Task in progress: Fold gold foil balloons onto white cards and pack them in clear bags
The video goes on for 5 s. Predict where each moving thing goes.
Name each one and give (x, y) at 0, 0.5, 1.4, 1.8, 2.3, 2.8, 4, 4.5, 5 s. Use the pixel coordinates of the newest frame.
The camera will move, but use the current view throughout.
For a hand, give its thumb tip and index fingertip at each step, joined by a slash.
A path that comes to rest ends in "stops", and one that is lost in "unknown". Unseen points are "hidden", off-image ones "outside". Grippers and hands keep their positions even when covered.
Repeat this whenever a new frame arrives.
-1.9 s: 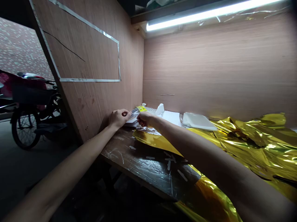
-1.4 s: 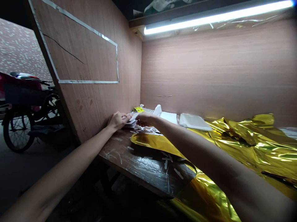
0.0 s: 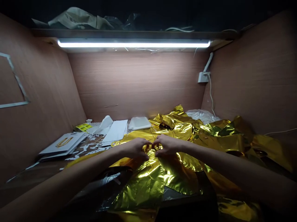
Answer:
gold foil balloon: (149, 160) (145, 155) (144, 129) (134, 155) (137, 154) (131, 150) (142, 137) (135, 139) (139, 145)
left hand: (148, 159)/(153, 146) (148, 142)/(148, 142) (119, 144)/(114, 146) (122, 151)/(127, 154) (120, 156)/(125, 154) (121, 159)/(123, 160) (122, 156)/(115, 163) (122, 155)/(125, 152) (126, 169)/(131, 165)
right hand: (155, 157)/(152, 150) (153, 122)/(152, 129) (172, 109)/(169, 103) (159, 151)/(151, 138) (167, 141)/(165, 141) (121, 174)/(118, 175) (162, 126)/(158, 127) (149, 132)/(142, 126) (154, 127)/(151, 131)

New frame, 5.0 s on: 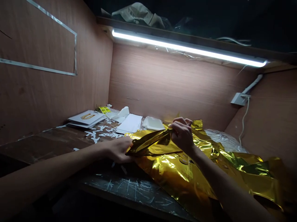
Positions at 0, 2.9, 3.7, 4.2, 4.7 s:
gold foil balloon: (151, 143) (181, 161) (161, 140) (144, 100) (162, 129)
left hand: (136, 160)/(142, 158) (188, 150)/(187, 152) (158, 119)/(155, 122) (146, 89)/(145, 87) (149, 151)/(155, 154)

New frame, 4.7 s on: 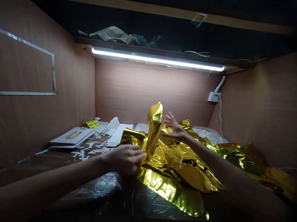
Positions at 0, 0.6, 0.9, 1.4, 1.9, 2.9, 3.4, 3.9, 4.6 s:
gold foil balloon: (151, 137) (159, 153) (150, 135) (165, 119) (154, 143) (154, 132) (154, 140) (155, 148) (141, 156)
left hand: (141, 161)/(147, 163) (143, 167)/(151, 154) (128, 134)/(128, 132) (148, 120)/(152, 117) (131, 153)/(137, 151) (132, 139)/(138, 138) (133, 146)/(127, 151) (130, 164)/(118, 160) (133, 157)/(120, 160)
right hand: (162, 134)/(170, 111) (176, 135)/(175, 137) (180, 132)/(177, 133) (185, 129)/(184, 124) (187, 131)/(183, 133) (180, 137)/(179, 139) (186, 132)/(182, 134) (183, 132)/(179, 131) (157, 159)/(153, 161)

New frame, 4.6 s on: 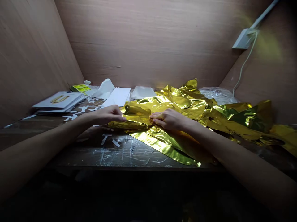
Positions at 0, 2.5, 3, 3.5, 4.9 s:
gold foil balloon: (137, 118) (140, 118) (138, 118) (137, 113) (150, 116)
left hand: (127, 120)/(113, 122) (117, 134)/(129, 133) (111, 132)/(119, 130) (127, 113)/(127, 100) (137, 129)/(145, 125)
right hand: (154, 121)/(151, 122) (152, 121)/(148, 120) (153, 121)/(148, 121) (153, 121)/(148, 119) (164, 97)/(165, 97)

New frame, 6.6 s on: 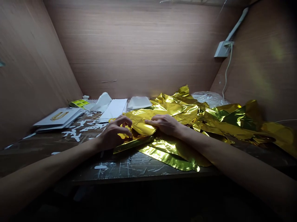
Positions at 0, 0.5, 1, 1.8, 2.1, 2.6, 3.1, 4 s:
gold foil balloon: (141, 130) (145, 133) (145, 136) (152, 130) (152, 130) (151, 130) (153, 130) (147, 127)
left hand: (132, 137)/(131, 139) (132, 139)/(141, 137) (134, 144)/(145, 143) (157, 129)/(142, 129) (158, 129)/(143, 128) (151, 126)/(147, 125) (148, 134)/(154, 134) (142, 135)/(148, 129)

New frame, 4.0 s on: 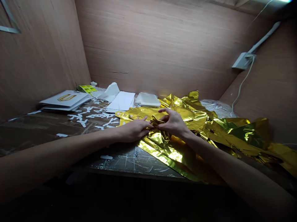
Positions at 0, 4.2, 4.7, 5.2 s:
gold foil balloon: (155, 125) (151, 124) (149, 125) (148, 126)
left hand: (150, 132)/(156, 127) (117, 115)/(115, 112) (114, 98)/(107, 103) (116, 105)/(108, 106)
right hand: (158, 127)/(158, 113) (157, 129)/(150, 127) (157, 130)/(150, 129) (159, 133)/(149, 131)

